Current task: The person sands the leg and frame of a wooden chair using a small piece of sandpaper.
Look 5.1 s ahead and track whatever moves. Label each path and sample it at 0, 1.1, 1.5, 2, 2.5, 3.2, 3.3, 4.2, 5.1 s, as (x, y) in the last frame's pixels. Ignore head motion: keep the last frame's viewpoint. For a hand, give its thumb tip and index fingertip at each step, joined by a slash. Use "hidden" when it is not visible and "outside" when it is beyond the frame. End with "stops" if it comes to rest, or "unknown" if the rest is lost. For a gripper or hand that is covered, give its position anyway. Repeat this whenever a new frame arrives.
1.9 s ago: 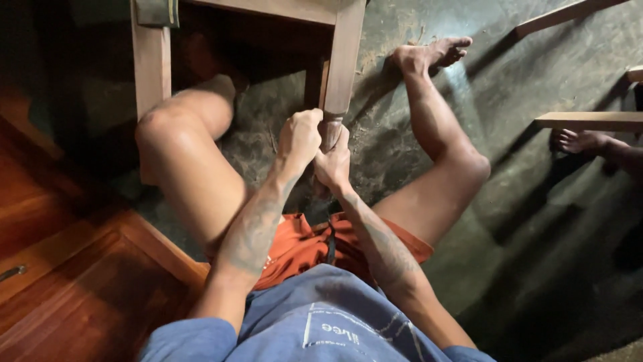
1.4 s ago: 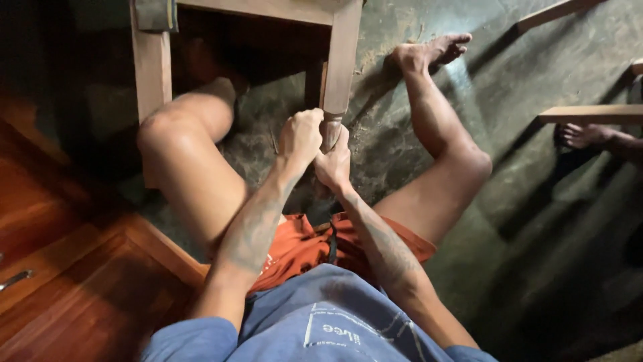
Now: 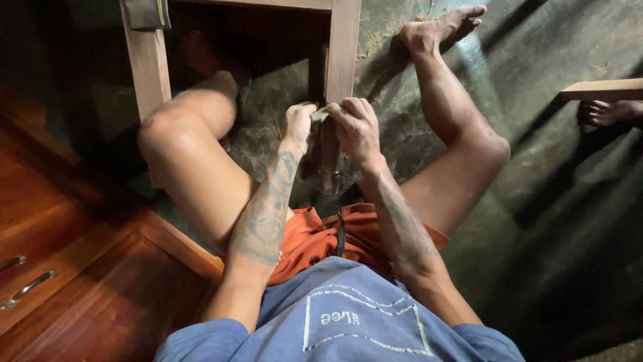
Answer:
small folded gray sandpaper: (320, 115) (333, 114) (333, 113) (335, 119) (336, 112) (332, 116) (322, 112) (339, 114) (344, 118)
left hand: (317, 107)/(320, 109) (319, 105)/(327, 109) (321, 105)/(329, 111) (318, 105)/(325, 111) (315, 106)/(325, 112) (321, 110)/(327, 115) (326, 107)/(330, 113) (318, 103)/(326, 114) (331, 109)/(332, 124)
right hand: (334, 110)/(327, 108) (349, 125)/(340, 114) (350, 120)/(337, 111) (352, 121)/(342, 113) (351, 118)/(340, 109) (345, 120)/(334, 111) (335, 117)/(324, 109) (352, 116)/(341, 110) (357, 109)/(347, 120)

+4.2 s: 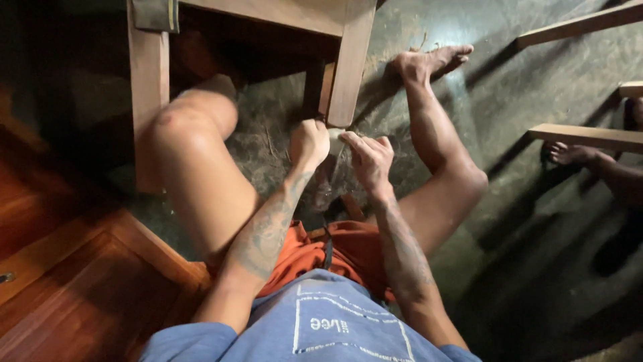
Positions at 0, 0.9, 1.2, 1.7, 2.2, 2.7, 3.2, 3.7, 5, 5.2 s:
small folded gray sandpaper: (336, 137) (339, 140) (332, 139) (340, 137) (341, 138) (339, 141) (330, 147) (337, 168) (361, 209) (365, 207)
left hand: (315, 123)/(321, 133) (328, 130)/(327, 144) (316, 129)/(321, 142) (324, 128)/(326, 141) (328, 129)/(329, 142) (329, 131)/(329, 145) (319, 136)/(320, 150) (320, 157)/(314, 172) (362, 210)/(355, 217) (352, 201)/(357, 206)
right hand: (350, 142)/(341, 135) (352, 133)/(342, 142) (347, 129)/(338, 139) (353, 135)/(341, 140) (349, 133)/(340, 139) (345, 130)/(340, 136) (339, 133)/(333, 140) (365, 167)/(371, 157) (373, 204)/(362, 208) (395, 199)/(384, 207)

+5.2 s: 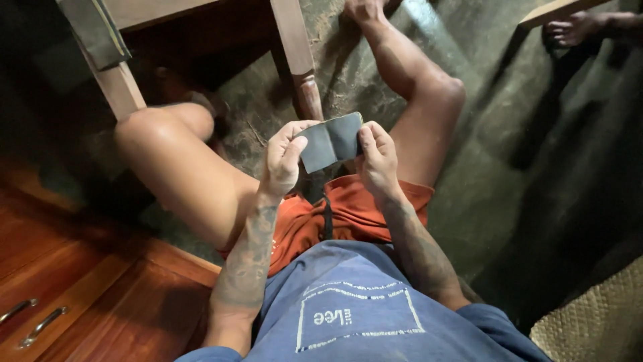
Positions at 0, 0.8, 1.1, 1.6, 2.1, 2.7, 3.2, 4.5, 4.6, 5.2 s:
small folded gray sandpaper: (331, 143) (331, 162) (309, 149) (325, 157) (324, 82) (313, 82) (316, 79) (318, 75) (319, 79) (323, 75)
left hand: (306, 136)/(314, 139) (331, 153)/(332, 137) (305, 137)/(301, 138) (317, 152)/(318, 155) (333, 121)/(307, 109) (331, 120)/(312, 109) (324, 118)/(312, 111) (332, 117)/(314, 109) stops
right hand: (365, 129)/(357, 140) (326, 144)/(325, 166) (317, 146)/(311, 138) (326, 153)/(324, 151) (332, 77)/(327, 71) (321, 81)/(316, 74) (324, 85)/(320, 78) (327, 78)/(315, 69) (328, 79)/(316, 71) (328, 72)/(317, 66)

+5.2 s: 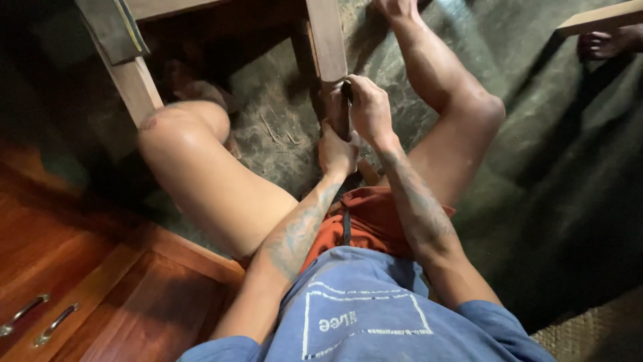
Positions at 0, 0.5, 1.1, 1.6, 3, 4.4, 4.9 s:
left hand: (352, 132)/(330, 123) (352, 134)/(332, 123) (353, 138)/(341, 134) (340, 139)/(335, 143) (351, 139)/(341, 140) (352, 141)/(348, 142) (355, 139)/(332, 123)
right hand: (351, 87)/(342, 80) (346, 88)/(335, 80) (354, 93)/(343, 80) (351, 92)/(340, 79) (338, 91)/(335, 88) (348, 97)/(336, 84) (339, 90)/(344, 87)

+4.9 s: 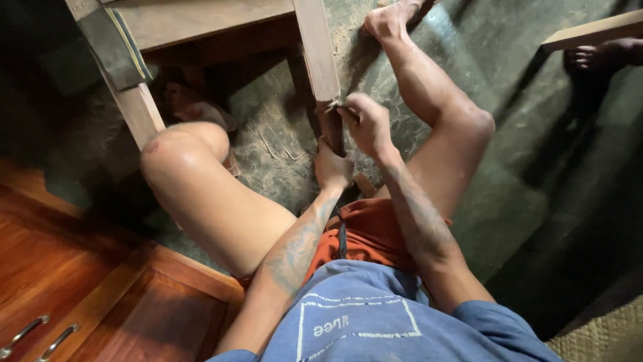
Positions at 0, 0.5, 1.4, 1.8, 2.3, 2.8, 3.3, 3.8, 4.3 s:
small folded gray sandpaper: (340, 106) (354, 95) (337, 111) (339, 98) (352, 98) (350, 99) (349, 99) (351, 103) (346, 95)
left hand: (352, 154)/(330, 138) (349, 150)/(334, 142) (329, 118)/(329, 114) (330, 110)/(336, 100) (347, 93)/(341, 95) (352, 108)/(341, 94) (341, 101)/(335, 103) (336, 92)/(333, 97) (338, 98)/(338, 94)
right hand: (336, 108)/(341, 106) (342, 97)/(346, 91) (349, 123)/(368, 93) (350, 96)/(342, 93) (326, 146)/(337, 146) (331, 145)/(335, 130) (328, 145)/(337, 128) stops

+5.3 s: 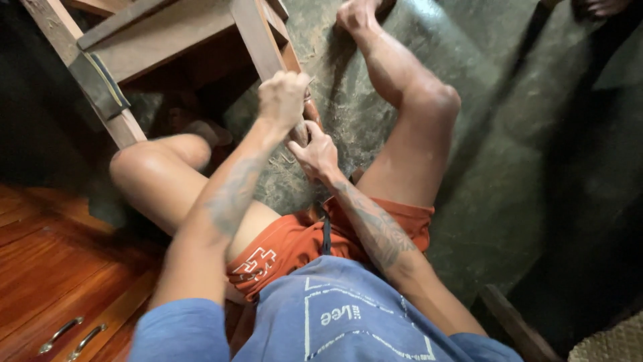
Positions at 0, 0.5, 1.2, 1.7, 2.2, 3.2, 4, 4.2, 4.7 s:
small folded gray sandpaper: (306, 90) (303, 95) (305, 108) (304, 113) (304, 114) (272, 114) (288, 111) hidden hidden
left hand: (303, 92)/(302, 92) (304, 94)/(300, 90) (295, 103)/(293, 108) (294, 117)/(293, 117) (292, 113)/(291, 112) (272, 113)/(272, 110) (289, 105)/(287, 115) (287, 108)/(283, 115) (307, 98)/(308, 105)
right hand: (289, 143)/(299, 126) (289, 143)/(300, 125) (285, 141)/(298, 128) (290, 145)/(300, 130) (293, 144)/(300, 134) (284, 144)/(296, 137) (284, 146)/(296, 149) (286, 146)/(297, 146) (292, 146)/(304, 147)

